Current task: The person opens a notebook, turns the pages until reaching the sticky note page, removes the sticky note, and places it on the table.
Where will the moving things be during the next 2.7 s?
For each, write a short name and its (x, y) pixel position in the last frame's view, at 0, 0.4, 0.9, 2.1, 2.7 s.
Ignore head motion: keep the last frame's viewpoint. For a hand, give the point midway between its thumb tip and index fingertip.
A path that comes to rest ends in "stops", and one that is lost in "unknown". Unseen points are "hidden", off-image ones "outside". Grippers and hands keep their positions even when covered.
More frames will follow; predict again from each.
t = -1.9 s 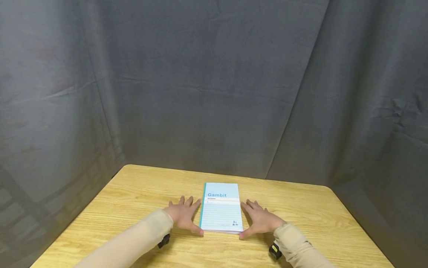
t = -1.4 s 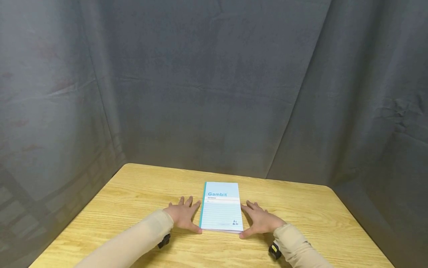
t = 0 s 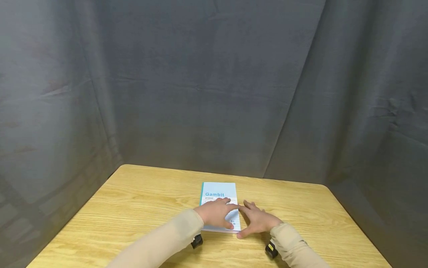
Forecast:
light blue notebook: (219, 205) (219, 205) (219, 205) (217, 207) (209, 205)
left hand: (240, 221) (240, 231) (241, 232) (215, 196) (180, 198)

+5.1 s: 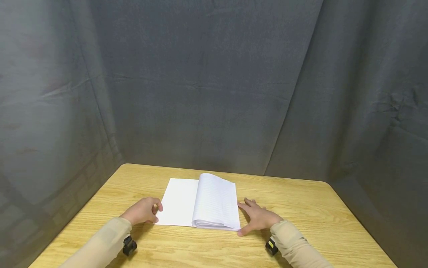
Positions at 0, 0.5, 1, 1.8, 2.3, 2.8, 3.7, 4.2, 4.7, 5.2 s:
left hand: (159, 220) (164, 210) (208, 199) (225, 230) (224, 230) (224, 226) (223, 223) (218, 209) (196, 196) (169, 206)

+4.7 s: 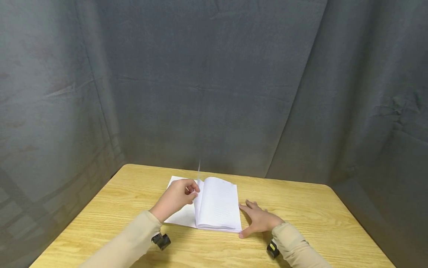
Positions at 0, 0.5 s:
left hand: (198, 197) (171, 206)

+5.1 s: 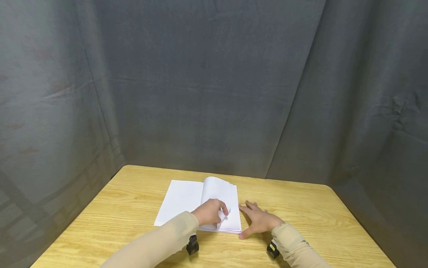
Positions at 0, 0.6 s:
left hand: (224, 222) (212, 204)

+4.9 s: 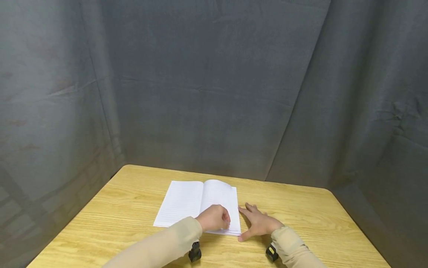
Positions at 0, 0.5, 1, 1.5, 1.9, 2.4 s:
left hand: (230, 230) (230, 232) (231, 219) (227, 223) (227, 214) (214, 202)

